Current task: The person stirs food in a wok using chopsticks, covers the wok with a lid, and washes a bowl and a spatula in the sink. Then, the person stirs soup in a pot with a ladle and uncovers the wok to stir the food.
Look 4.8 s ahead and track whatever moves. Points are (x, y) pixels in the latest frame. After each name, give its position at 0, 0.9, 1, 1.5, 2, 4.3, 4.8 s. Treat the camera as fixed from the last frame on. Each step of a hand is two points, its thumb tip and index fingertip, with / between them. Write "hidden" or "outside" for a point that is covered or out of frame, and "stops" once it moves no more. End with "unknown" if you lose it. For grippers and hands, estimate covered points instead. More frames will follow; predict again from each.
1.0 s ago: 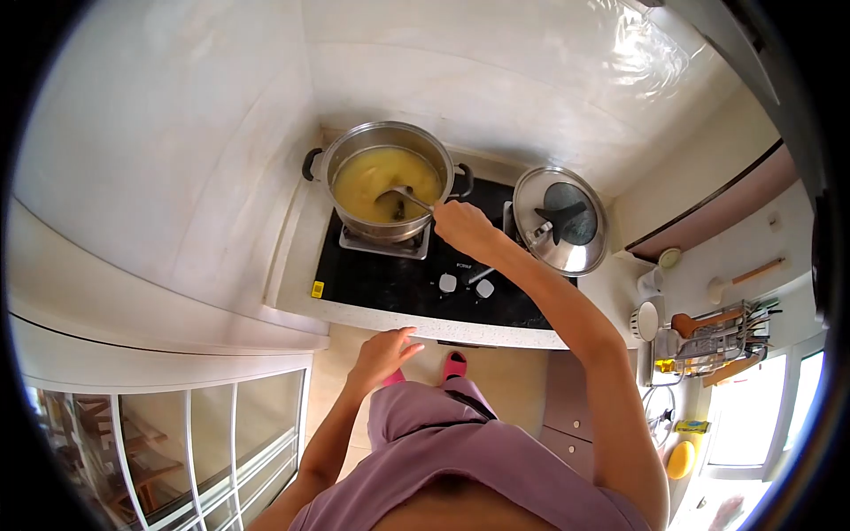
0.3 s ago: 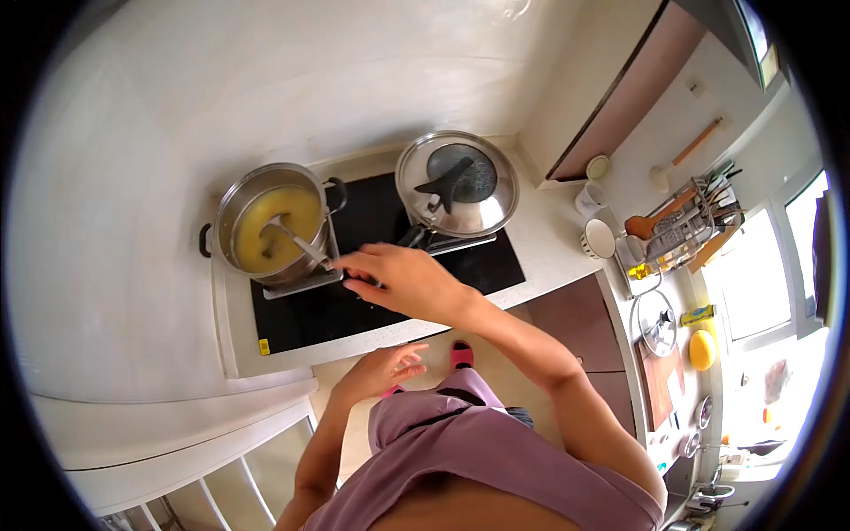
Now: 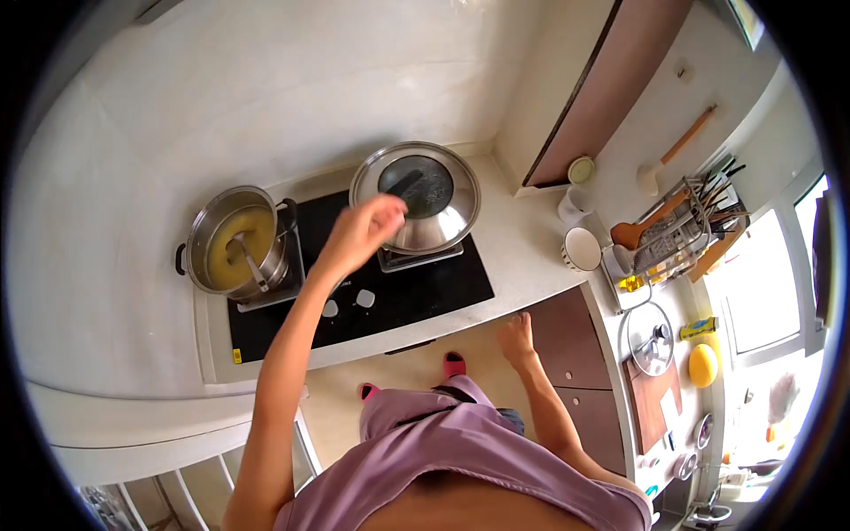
steel wok lid with glass center and black handle: (416, 196) (419, 196) (421, 192) (410, 113) (382, 123) hidden (493, 142)
left hand: (401, 225)/(400, 213) (417, 184)/(405, 191) (414, 181)/(403, 186) (385, 122)/(377, 145) (364, 142)/(362, 153) unknown
right hand: (494, 337)/(495, 325) (537, 336)/(536, 341) (534, 337)/(534, 341) (527, 351)/(528, 354) (635, 439)/(634, 436) unknown

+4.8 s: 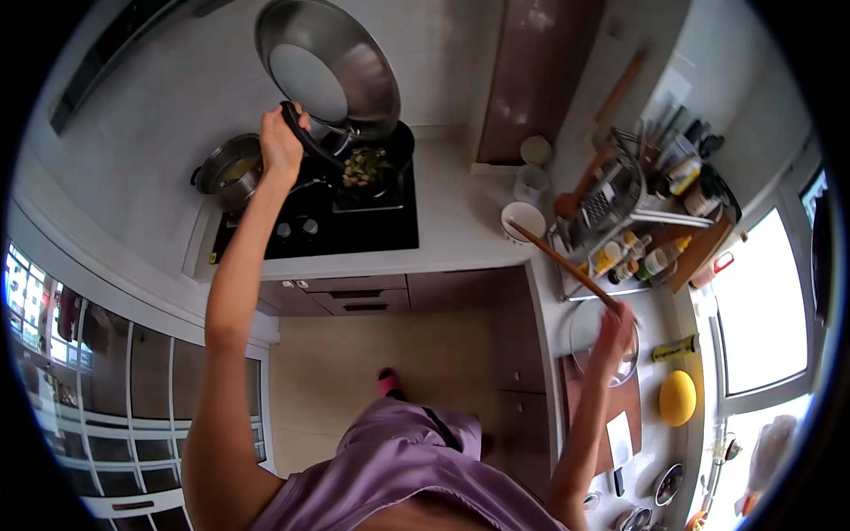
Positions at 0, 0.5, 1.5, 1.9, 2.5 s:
steel wok lid with glass center and black handle: (327, 72) (312, 77) (302, 70) stops
pair of brown wooden chopsticks: (563, 264) hidden hidden (348, 154) (361, 151)
left hand: (279, 108)/(294, 110) (266, 105)/(283, 111) (261, 92)/(276, 100) stops
right hand: (623, 317)/(621, 304) (388, 146)/(391, 145) (364, 140)/(366, 139) (352, 155)/(354, 154) (371, 147)/(370, 145)

